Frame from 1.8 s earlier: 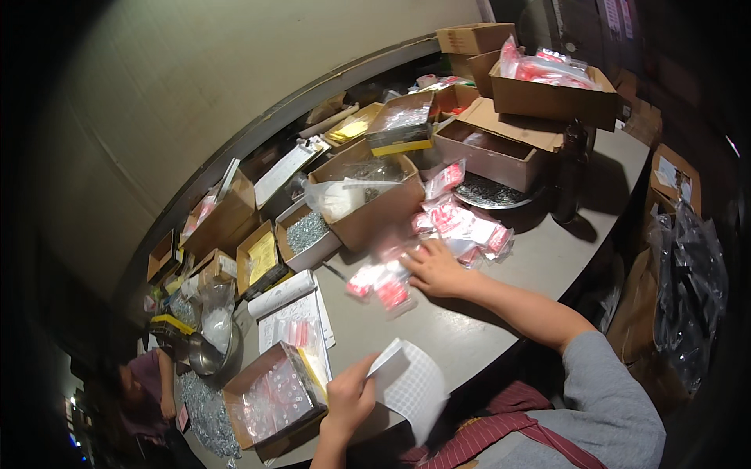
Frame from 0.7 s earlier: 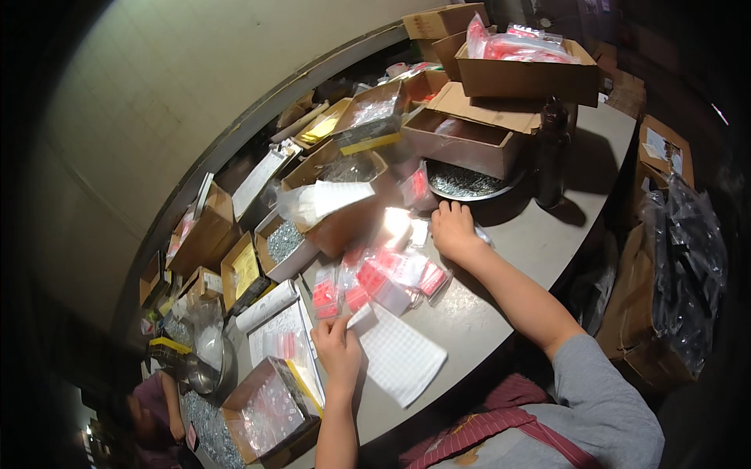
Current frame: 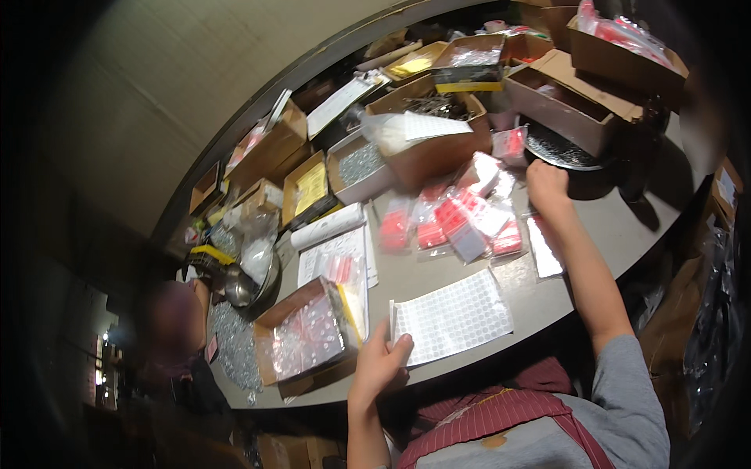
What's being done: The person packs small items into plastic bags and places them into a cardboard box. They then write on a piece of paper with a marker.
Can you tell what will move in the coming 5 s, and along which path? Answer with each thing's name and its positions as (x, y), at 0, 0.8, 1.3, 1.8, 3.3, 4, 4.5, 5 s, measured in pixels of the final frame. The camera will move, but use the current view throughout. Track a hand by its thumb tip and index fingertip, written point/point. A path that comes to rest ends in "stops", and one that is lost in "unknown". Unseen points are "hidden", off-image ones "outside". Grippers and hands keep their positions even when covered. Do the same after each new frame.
white gridded sticker sheet: (452, 318) (432, 319) stops
black marker: hidden (505, 276) (524, 234) (461, 355) (525, 311) (454, 306) (447, 309) (459, 303)
black marker cap: hidden (486, 268) (512, 217) (442, 362) hidden hidden hidden (454, 356)
yellow and black cardboard box of bagged parts: (306, 332) (306, 332) (306, 332) (306, 332) (289, 338) (288, 348) stops
clear pack of zip bags with pale red stripes: (343, 271) (343, 271) (338, 266) (393, 216) stops
left hand: (408, 338)/(395, 321) (371, 318)/(343, 301) (365, 265)/(360, 263) (415, 255)/(409, 225) (342, 366)/(358, 371) (459, 357)/(446, 350) stops
right hand: (535, 177)/(537, 173) (524, 285)/(525, 288) (538, 257)/(534, 255) (488, 347)/(487, 339) (496, 314)/(499, 311) (431, 317)/(439, 308) (425, 317)/(439, 312) (436, 308)/(450, 306)

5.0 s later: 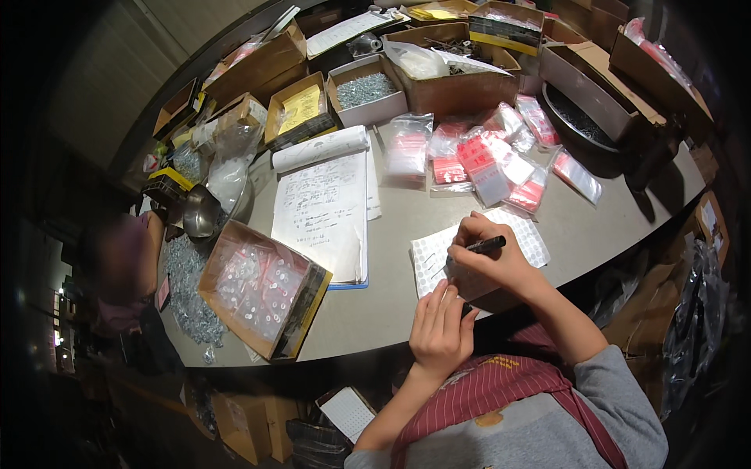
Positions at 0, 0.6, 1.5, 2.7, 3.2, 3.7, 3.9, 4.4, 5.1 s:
black marker: (479, 249) (485, 239) (503, 241) (511, 238) (496, 245) (497, 242) (499, 245) (503, 247) (506, 238)
right hand: (453, 251)/(465, 252) (462, 241)/(471, 238) (479, 243)/(483, 239) (485, 234)/(490, 242) (475, 248)/(481, 241) (478, 243)/(481, 237) (478, 243)/(481, 238) (484, 249)/(487, 242) (485, 241)/(488, 238)

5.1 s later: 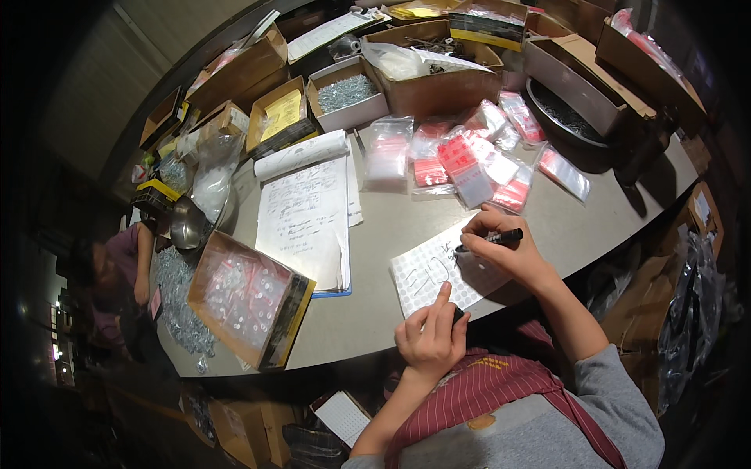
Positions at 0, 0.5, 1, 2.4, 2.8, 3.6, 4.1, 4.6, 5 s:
black marker: (490, 240) (492, 239) (496, 251) (515, 231) (515, 233) (513, 273) (507, 282) (490, 290) (494, 300)
black marker cap: (458, 314) (457, 315) (456, 314) (456, 316) (456, 316) (430, 334) stops
left hand: (465, 311)/(450, 303) (464, 310)/(450, 305) (463, 311)/(450, 305) (463, 311)/(449, 306) (463, 312)/(450, 305) (437, 331)/(428, 323) (442, 335)/(434, 323) (442, 335)/(434, 323) unknown
right hand: (468, 244)/(471, 240) (472, 239)/(475, 238) (478, 251)/(481, 248) (497, 224)/(500, 225) (497, 228)/(499, 227) (491, 262)/(487, 269) (486, 276)/(483, 273) (468, 291)/(476, 285) (473, 296)/(479, 289)

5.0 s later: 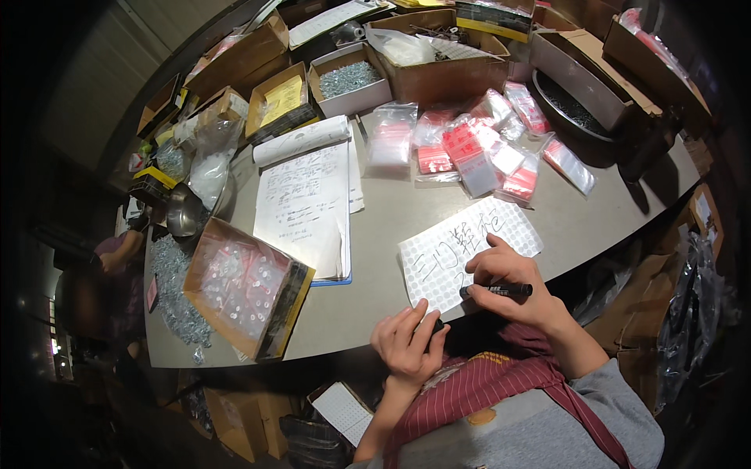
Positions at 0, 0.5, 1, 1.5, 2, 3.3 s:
black marker: (498, 291) (505, 272) (515, 267) (527, 262) (535, 247) (538, 314)
black marker cap: (437, 325) (437, 325) (435, 325) (433, 324) (427, 319) (496, 337)
right hand: (477, 286)/(482, 279) (485, 272)/(490, 268) (497, 265)/(500, 260) (507, 259)/(506, 254) (514, 242)/(520, 237) (497, 325)/(492, 332)

